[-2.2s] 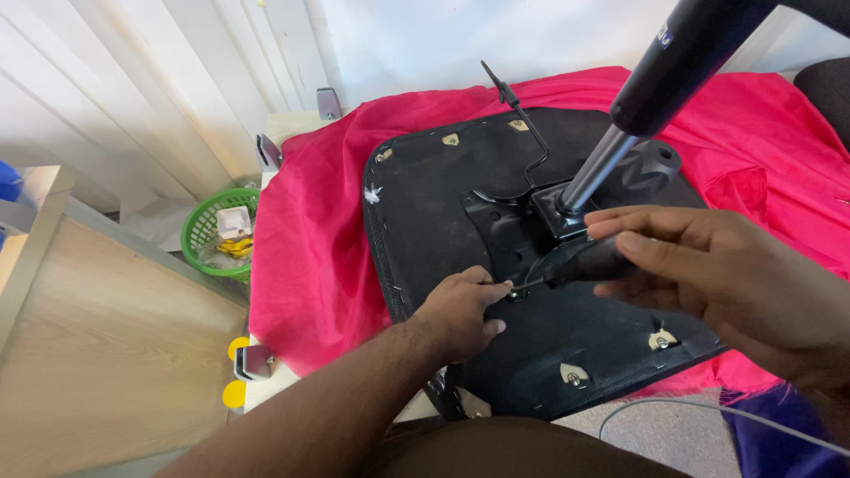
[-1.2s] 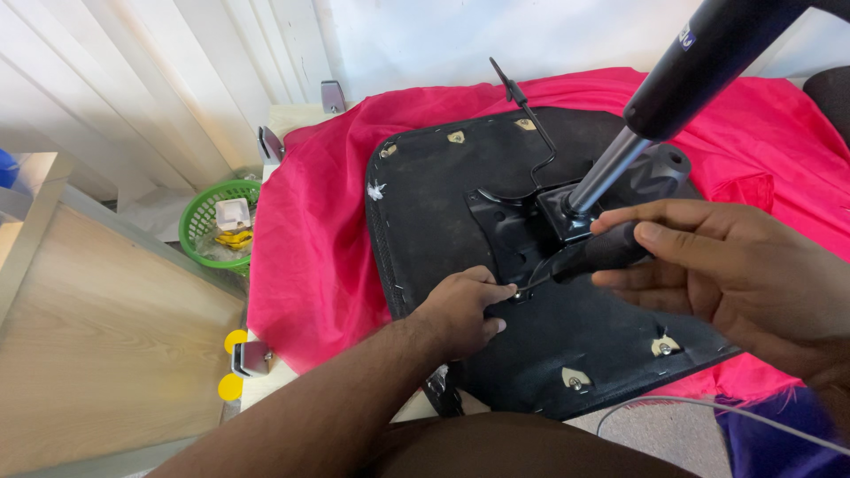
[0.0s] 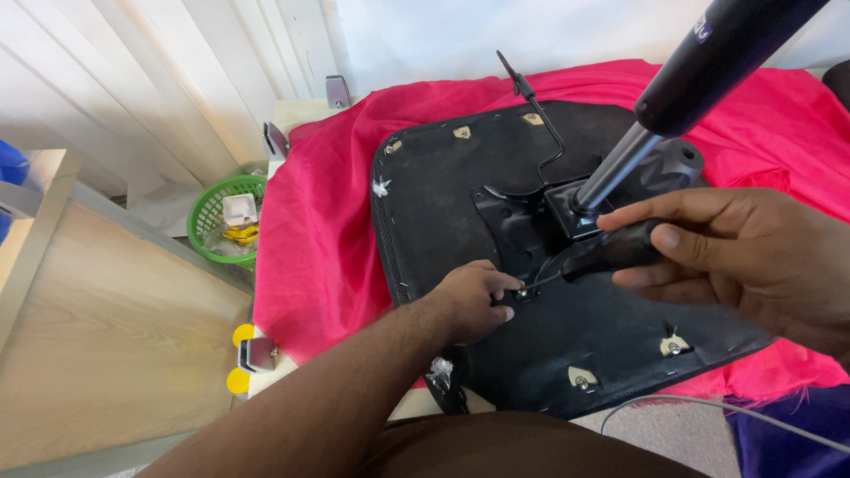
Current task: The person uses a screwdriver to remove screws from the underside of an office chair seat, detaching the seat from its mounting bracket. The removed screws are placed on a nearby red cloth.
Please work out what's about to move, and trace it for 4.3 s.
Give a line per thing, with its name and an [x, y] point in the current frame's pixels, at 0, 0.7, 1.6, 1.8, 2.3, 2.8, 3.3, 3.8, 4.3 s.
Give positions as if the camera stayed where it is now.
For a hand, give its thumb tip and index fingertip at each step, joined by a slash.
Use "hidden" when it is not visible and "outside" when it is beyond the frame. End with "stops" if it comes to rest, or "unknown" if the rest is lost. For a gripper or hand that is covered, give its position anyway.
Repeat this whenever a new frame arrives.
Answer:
right hand: [658, 226]/[622, 227] [644, 208]/[633, 209] [634, 211]/[598, 227] [650, 223]/[597, 224] [628, 210]/[606, 218] [653, 208]/[633, 226] [636, 239]/[589, 236] [638, 242]/[616, 228] [646, 236]/[643, 229]

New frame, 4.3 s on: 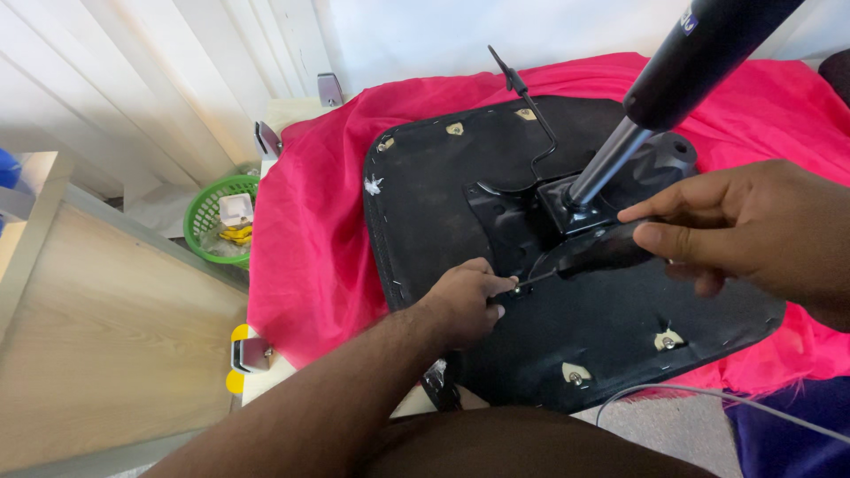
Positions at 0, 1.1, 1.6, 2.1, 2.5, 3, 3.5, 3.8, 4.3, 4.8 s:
black-handled screwdriver: [592, 254] [596, 238] [595, 233] [598, 240] [589, 239] [598, 240] [598, 238] [590, 248] [586, 248] [568, 249]
right hand: [641, 233]/[639, 225] [643, 192]/[678, 230] [629, 193]/[646, 200] [684, 167]/[628, 197] [656, 189]/[625, 209] [664, 188]/[634, 203] [671, 179]/[610, 207] [655, 203]/[621, 221] [623, 223]/[609, 218] [608, 224]/[581, 225]

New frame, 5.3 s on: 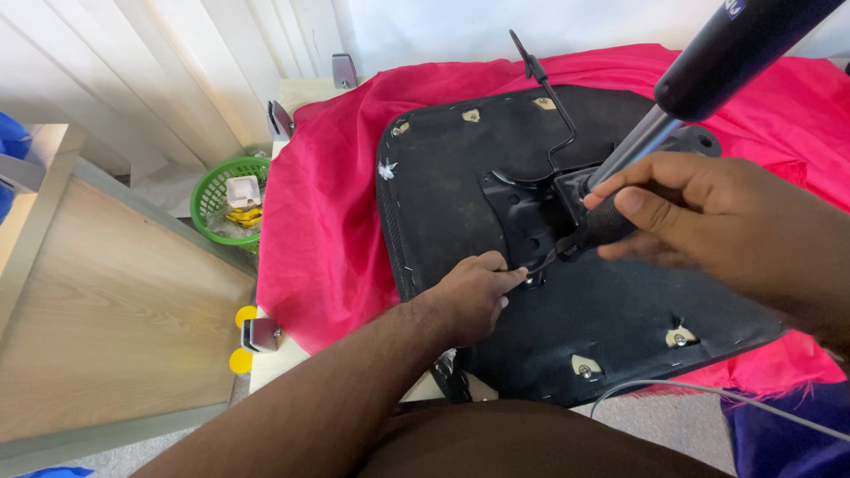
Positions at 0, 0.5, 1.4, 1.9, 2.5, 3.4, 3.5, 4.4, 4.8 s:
black-handled screwdriver: [588, 234] [601, 241] [609, 261] [617, 281] [600, 293] [598, 275] [598, 272] [611, 285] [604, 288]
right hand: [624, 194]/[609, 206] [630, 225]/[631, 215] [617, 273]/[645, 255] [643, 314]/[672, 293] [636, 346]/[623, 295] [605, 286]/[606, 269] [601, 280]/[612, 269] [626, 295]/[636, 288] [618, 311]/[629, 292]

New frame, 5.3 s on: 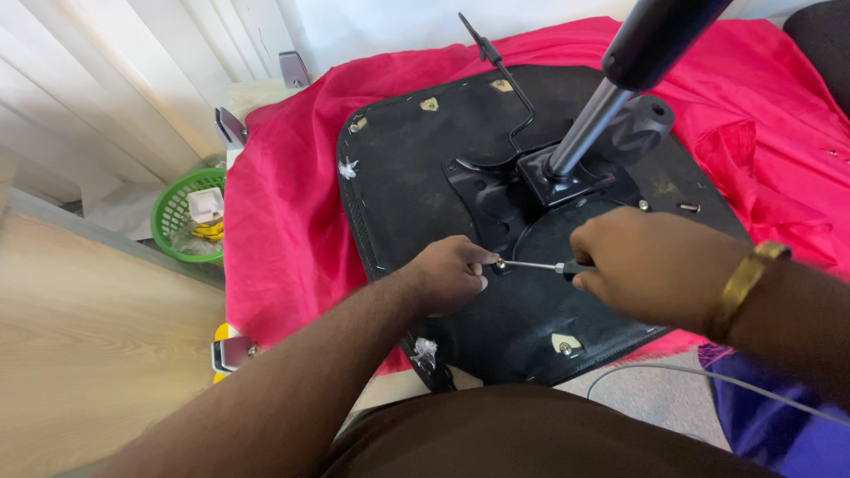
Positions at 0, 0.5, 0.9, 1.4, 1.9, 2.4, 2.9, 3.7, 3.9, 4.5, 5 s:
black-handled screwdriver: [570, 268] [571, 268] [590, 268] [588, 274] [581, 263] [545, 240] [560, 228] [572, 226] [564, 235] [574, 247] [572, 254]
left hand: [478, 282]/[492, 258] [477, 279]/[492, 258] [482, 287]/[489, 260] [510, 270]/[494, 278] [505, 275]/[498, 281] [517, 265]/[502, 274] [512, 271]/[500, 283] [503, 277]/[504, 271] [498, 288]/[496, 270] [490, 296]/[497, 264] [491, 295]/[499, 262]
right hand: [570, 284]/[584, 269] [577, 277]/[603, 281] [568, 271]/[609, 285] [565, 273]/[564, 263] [548, 281]/[533, 277] [547, 218]/[533, 223] [615, 165]/[573, 208] [577, 167]/[604, 201] [553, 229]/[599, 228] [575, 234]/[618, 238] [582, 256]/[614, 251]

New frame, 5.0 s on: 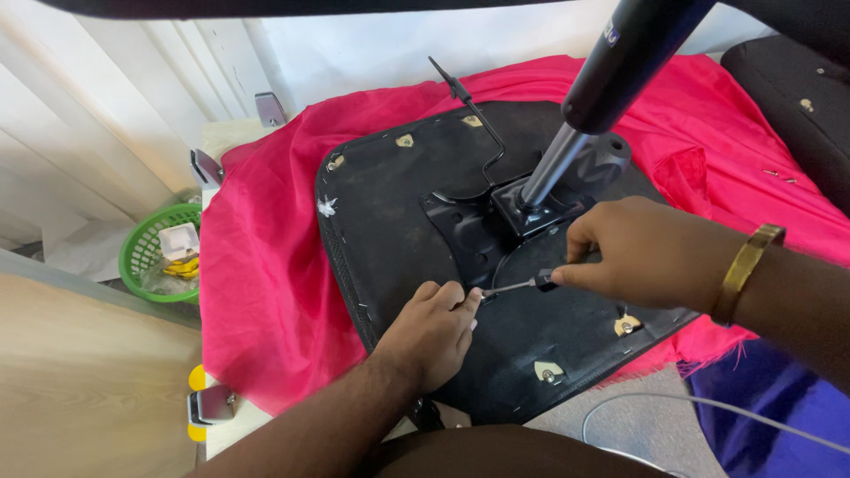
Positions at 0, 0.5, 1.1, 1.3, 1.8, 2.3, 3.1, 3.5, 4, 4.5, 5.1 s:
black-handled screwdriver: [546, 280] [550, 285] [547, 291] [552, 286] [557, 310] [546, 299] [549, 285] [567, 291] [567, 285] [567, 303] [554, 319]
right hand: [554, 282]/[585, 275] [561, 301]/[589, 294] [569, 311]/[579, 294] [569, 300]/[583, 292] [563, 330]/[575, 312] [546, 310]/[569, 307] [545, 289]/[574, 289] [557, 284]/[606, 306] [563, 304]/[557, 279] [567, 312]/[580, 301] [548, 322]/[583, 343]

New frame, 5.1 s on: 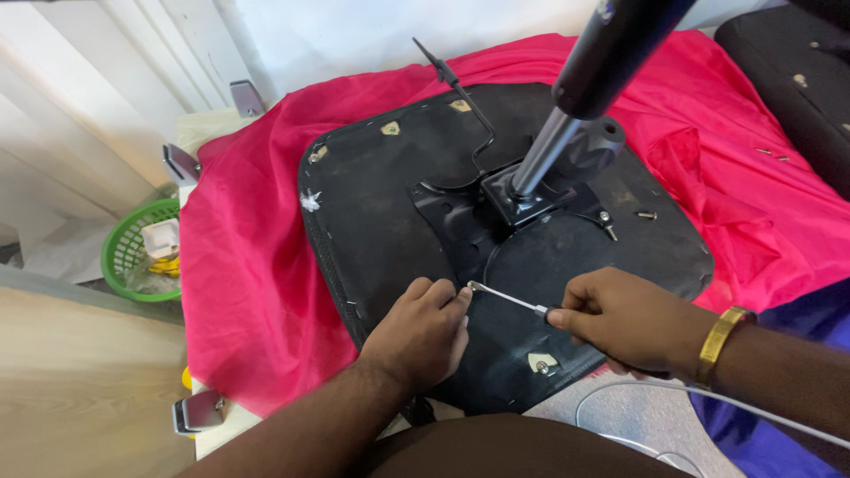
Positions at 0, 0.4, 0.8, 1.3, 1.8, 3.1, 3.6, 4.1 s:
black-handled screwdriver: [550, 315] [571, 335] [701, 252] [650, 209] [636, 197] [629, 399] [595, 419] [624, 400]
black office chair seat with gas lift and base: [498, 232] [498, 232] [498, 232] [503, 235] [508, 235] [538, 238] [580, 268] [576, 298]
left hand: [465, 326]/[467, 290] [468, 318]/[473, 285] [455, 326]/[449, 282] [439, 388]/[430, 337] [447, 403]/[435, 337] [284, 179]/[165, 75] [398, 124]/outside [726, 156]/[669, 89]
right hand: [544, 317]/[579, 338] [548, 373]/[573, 347] [674, 269]/[683, 275] [632, 232]/[630, 221] [623, 219]/[624, 209] [613, 370]/[623, 371] [578, 394]/[571, 397] [612, 382]/[608, 378]

